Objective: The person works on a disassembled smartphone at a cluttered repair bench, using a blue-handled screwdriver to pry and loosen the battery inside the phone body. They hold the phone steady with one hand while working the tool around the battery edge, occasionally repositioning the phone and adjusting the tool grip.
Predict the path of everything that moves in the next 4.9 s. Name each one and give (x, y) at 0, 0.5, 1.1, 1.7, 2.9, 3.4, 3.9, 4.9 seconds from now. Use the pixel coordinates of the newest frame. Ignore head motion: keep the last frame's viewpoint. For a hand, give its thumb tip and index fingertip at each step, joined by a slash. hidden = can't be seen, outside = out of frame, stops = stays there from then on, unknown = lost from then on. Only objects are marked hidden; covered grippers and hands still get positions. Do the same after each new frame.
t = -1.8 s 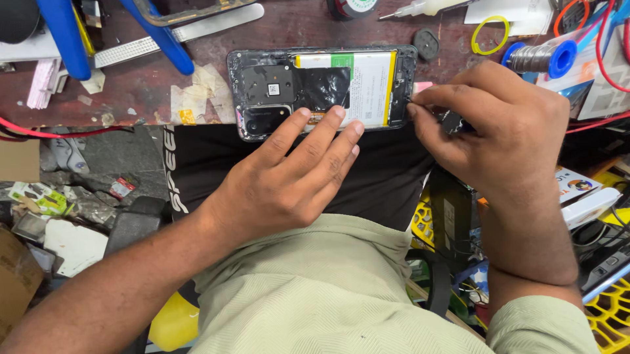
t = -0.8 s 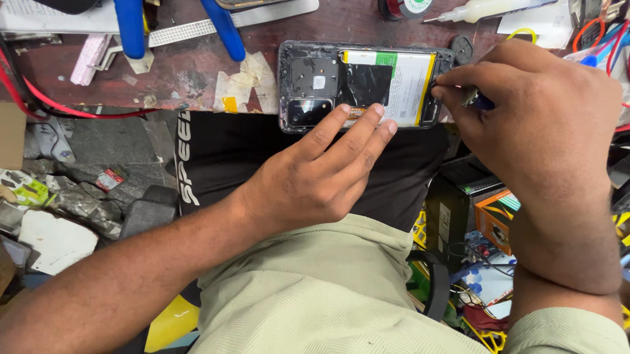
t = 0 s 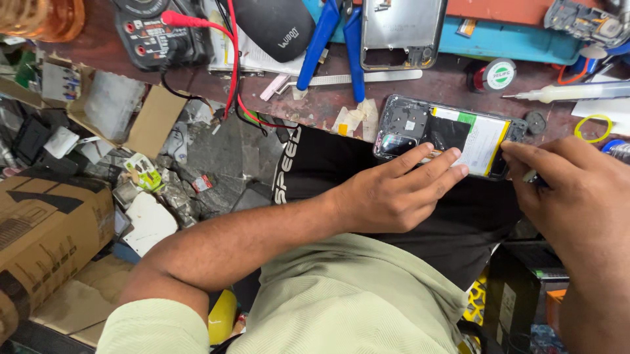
blue-handled precision screwdriver: (534, 177) outside (610, 190) (585, 170) (550, 159) (546, 160) (553, 159) (596, 191)
left hand: (427, 199)/(431, 183) (457, 202)/(469, 184) (470, 172)/(496, 150) (471, 171)/(492, 150) (467, 176)/(493, 151) (461, 175)/(492, 151) (470, 181)/(492, 155) (391, 118)/(385, 115)
right hand: (514, 161)/(509, 144) outside (602, 194)/outside (570, 176)/outside (554, 157)/(575, 146) (547, 157)/(573, 152) (534, 151)/(576, 154) (585, 181)/outside

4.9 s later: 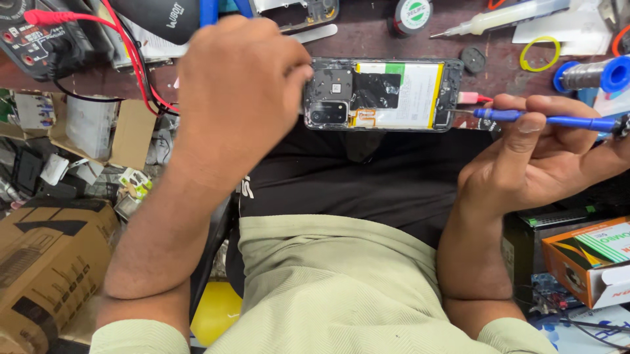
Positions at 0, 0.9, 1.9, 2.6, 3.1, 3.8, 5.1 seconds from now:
blue-handled precision screwdriver: (551, 120) (586, 127) (605, 129) (599, 129) (598, 129) (592, 143) (578, 141)
left hand: (310, 79)/(303, 77) (431, 118)/(429, 112) (443, 109)/(441, 116) (441, 117)/(440, 122) (454, 120)/(464, 107) (452, 114)/(453, 115) (445, 123)/(447, 115)
right hand: (536, 111)/(623, 120) (582, 119)/(629, 123) (607, 122)/outside (610, 126)/(629, 128) (612, 129)/outside (619, 138)/(615, 136) (601, 147)/(612, 133)

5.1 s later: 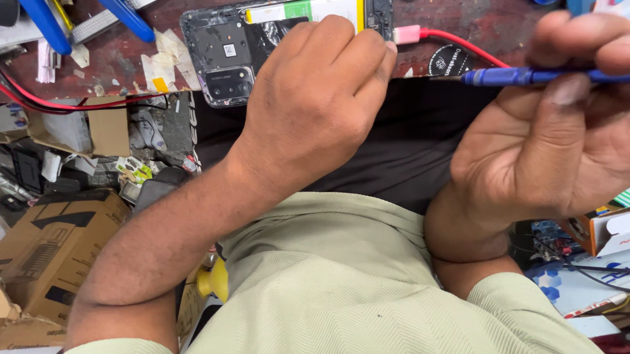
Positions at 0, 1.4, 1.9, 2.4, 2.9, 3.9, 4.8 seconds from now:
blue-handled precision screwdriver: (546, 76) (494, 67) (473, 47) (440, 49) (489, 26) (397, 117) (391, 114)
left hand: (368, 73)/(369, 62) (353, 81)/(357, 48) (358, 76)/(349, 51) (351, 76)/(350, 51) (371, 98)/(369, 59) outside outside
right hand: (577, 80)/(594, 58) (481, 67)/(567, 48) (469, 67)/(536, 30) (453, 41)/(504, 9) (494, 32)/outside (424, 133)/(500, 132) (410, 128)/(484, 126)

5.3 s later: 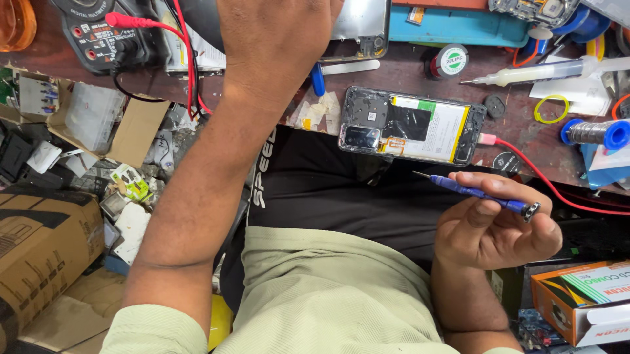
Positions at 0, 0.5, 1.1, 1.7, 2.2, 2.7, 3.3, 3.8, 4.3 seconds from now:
blue-handled precision screwdriver: (479, 194) (573, 194) (558, 187) (568, 182) (574, 187) (574, 186) (563, 184) stops
left hand: outside/(306, 0) (325, 23)/(314, 26) (432, 143)/(434, 136) (474, 130)/(476, 122) (485, 117)/(485, 110) (471, 116)/(475, 111) (474, 111)/(477, 108) (465, 100)/(473, 102) (463, 105)/(468, 108)
right hand: (490, 205)/(552, 212) (598, 201)/outside (582, 193)/outside (589, 188)/outside (600, 195)/outside (598, 195)/outside (587, 191)/outside (588, 191)/outside (588, 190)/(622, 191)

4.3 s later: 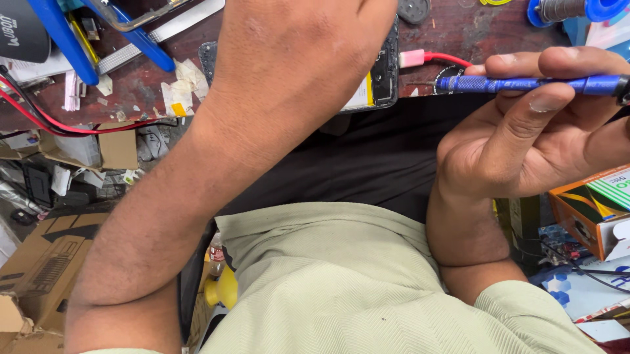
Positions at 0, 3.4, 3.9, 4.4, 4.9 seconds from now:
blue-handled precision screwdriver: (527, 86) (482, 8) (419, 4) (421, 0) (414, 4)
right hand: (559, 89)/(620, 75) (499, 16)/outside (428, 4)/outside outside outside

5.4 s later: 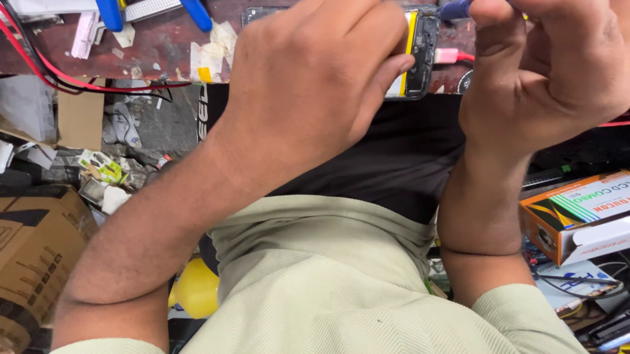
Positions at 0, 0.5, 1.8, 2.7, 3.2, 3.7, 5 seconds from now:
blue-handled precision screwdriver: (457, 10) (474, 185) (471, 43) (477, 46) (479, 48) (498, 36) (507, 8)
left hand: (399, 62)/(377, 52) (401, 144)/(408, 144) (372, 90)/(380, 60) (373, 92)/(384, 66) (376, 90)/(382, 64) (375, 91)/(384, 67) (384, 84)/(397, 58)
right hand: outside (409, 145)/(431, 141) (446, 29)/(457, 24) (471, 38)/(444, 35) (445, 32)/(449, 30) (458, 38)/(457, 27) (435, 28)/(444, 19)

